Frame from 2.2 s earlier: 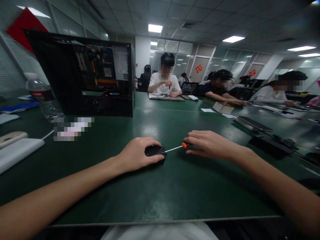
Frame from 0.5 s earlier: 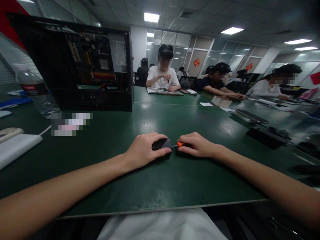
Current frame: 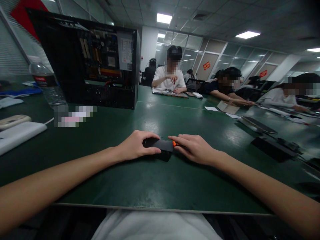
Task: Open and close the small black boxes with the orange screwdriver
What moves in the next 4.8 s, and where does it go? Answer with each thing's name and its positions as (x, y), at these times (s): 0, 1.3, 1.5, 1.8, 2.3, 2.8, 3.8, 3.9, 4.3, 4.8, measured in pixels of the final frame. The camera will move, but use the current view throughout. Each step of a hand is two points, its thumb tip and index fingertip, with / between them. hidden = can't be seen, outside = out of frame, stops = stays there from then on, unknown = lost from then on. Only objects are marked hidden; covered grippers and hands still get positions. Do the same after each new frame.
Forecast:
orange and black screwdriver: (174, 143) (175, 135) (170, 137) stops
small black box with circuit board: (161, 149) (156, 149) (156, 149) (154, 148) (222, 109) (236, 127) stops
flat black box lid: (160, 143) (149, 126) (149, 135) (148, 134) (151, 139) (155, 141) (240, 122) stops
left hand: (160, 151)/(160, 142) (149, 123)/(150, 135) (149, 128)/(149, 133) (147, 132)/(148, 131) (153, 134)/(154, 135) (154, 142)/(158, 136) (157, 143)/(160, 144) (157, 145)/(160, 146) (156, 146)/(160, 148) (156, 146)/(159, 150)
right hand: (176, 148)/(169, 140) (175, 140)/(171, 134) (174, 141)/(170, 136) (156, 161)/(155, 140) (221, 114)/(226, 112) (229, 119)/(234, 118) (235, 115)/(234, 113) (244, 119)/(244, 118) (242, 125)/(242, 124) (242, 125)/(241, 124)

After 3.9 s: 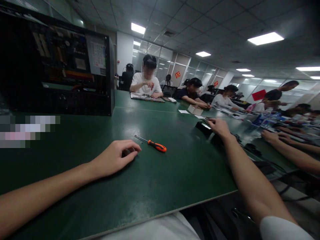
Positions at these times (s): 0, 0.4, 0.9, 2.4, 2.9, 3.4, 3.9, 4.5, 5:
small black box with circuit board: (224, 143) (224, 143) (224, 143) (224, 143) (224, 143) (224, 143) (216, 133) (138, 157) (135, 163)
flat black box lid: hidden hidden hidden hidden hidden (226, 137) (220, 130) (140, 155) (135, 162)
left hand: (138, 153)/(141, 154) (137, 155)/(141, 156) (137, 155)/(140, 158) (138, 156)/(141, 159) (137, 157)/(141, 160) (137, 157)/(141, 160) (139, 155)/(143, 144) (140, 168)/(143, 148) (134, 174)/(140, 156)
right hand: (207, 121)/(207, 120) (206, 126)/(206, 125) (206, 126)/(206, 125) (209, 122)/(204, 119) (207, 126)/(199, 122) (215, 126)/(214, 124) (211, 131)/(212, 128) (155, 152)/(146, 141) (156, 152)/(152, 138)

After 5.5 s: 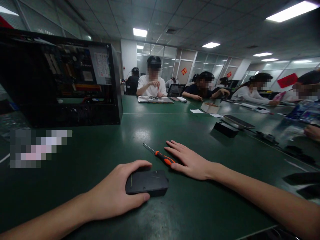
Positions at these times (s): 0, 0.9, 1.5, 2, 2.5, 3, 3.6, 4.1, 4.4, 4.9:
orange and black screwdriver: (159, 155) (172, 144) (168, 146) (175, 134) (177, 148) (161, 143) (160, 138) (155, 120) (156, 123) (155, 124)
small black box with circuit board: (147, 184) (152, 179) (151, 180) (155, 171) (152, 170) (151, 161) (152, 159) (153, 143) (153, 142) (152, 146)
flat black box lid: (147, 180) (151, 175) (150, 176) (155, 167) (153, 166) (151, 157) (151, 155) (153, 138) (153, 138) (152, 142)
left hand: (146, 196)/(152, 167) (157, 184)/(159, 169) (157, 184)/(159, 169) (160, 175)/(162, 161) (154, 177)/(155, 162) (155, 166)/(152, 154) (155, 160)/(155, 151) (156, 144)/(155, 138) (156, 143)/(155, 137) (155, 147)/(156, 140)
right hand: (169, 166)/(164, 150) (171, 131)/(162, 125) (166, 132)/(160, 128) (169, 127)/(174, 130) (176, 147)/(173, 153) (162, 144)/(159, 148) (160, 136)/(156, 139) (152, 121)/(148, 118) (151, 122)/(147, 120) (154, 120)/(148, 123)

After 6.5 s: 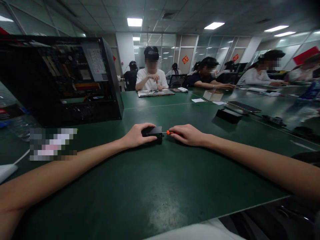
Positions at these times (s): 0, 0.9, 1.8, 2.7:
small black box with circuit board: (153, 135) (151, 136) (150, 136) (265, 129)
flat black box lid: (152, 131) (150, 131) (149, 123) (153, 121)
left hand: (157, 138)/(157, 128) (155, 136)/(155, 129) (146, 125)/(149, 120) (151, 125)/(148, 125)
right hand: (172, 137)/(167, 134) (166, 133)/(162, 131) (154, 143)/(151, 130) (245, 115)/(250, 112)

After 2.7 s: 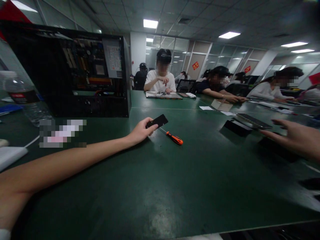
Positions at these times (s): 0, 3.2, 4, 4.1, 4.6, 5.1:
orange and black screwdriver: (170, 136) (170, 136) (170, 136) (171, 134) (174, 128) (186, 113)
small black box with circuit board: (237, 128) (237, 128) (157, 134) (158, 136) (161, 139) (162, 140)
flat black box lid: (239, 125) (239, 125) (154, 131) (155, 134) (159, 135) (159, 136)
small black box with circuit board: (278, 146) (285, 145) stops
flat black box lid: (158, 122) (288, 141) stops
left hand: (159, 126)/(155, 126) (165, 139)/(170, 136) (156, 136)/(155, 122) (159, 140)/(158, 126) (161, 139)/(160, 133) (161, 140)/(160, 131)
right hand: (257, 129)/(262, 127) (249, 126)/(251, 127) (161, 145)/(161, 137) (161, 147)/(158, 134) (173, 134)/(171, 129) (170, 105)/(181, 105)

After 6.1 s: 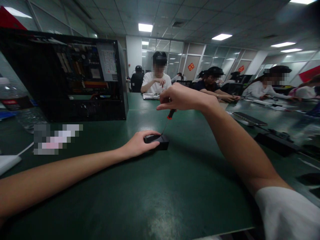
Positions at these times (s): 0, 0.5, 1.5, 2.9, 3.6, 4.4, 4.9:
orange and black screwdriver: (170, 116) (163, 114) (165, 113) (163, 113) (161, 117) stops
right hand: (156, 111)/(165, 110) (154, 106)/(157, 104) (163, 115)/(164, 96) (160, 119)/(160, 94) (158, 124)/(159, 98) stops

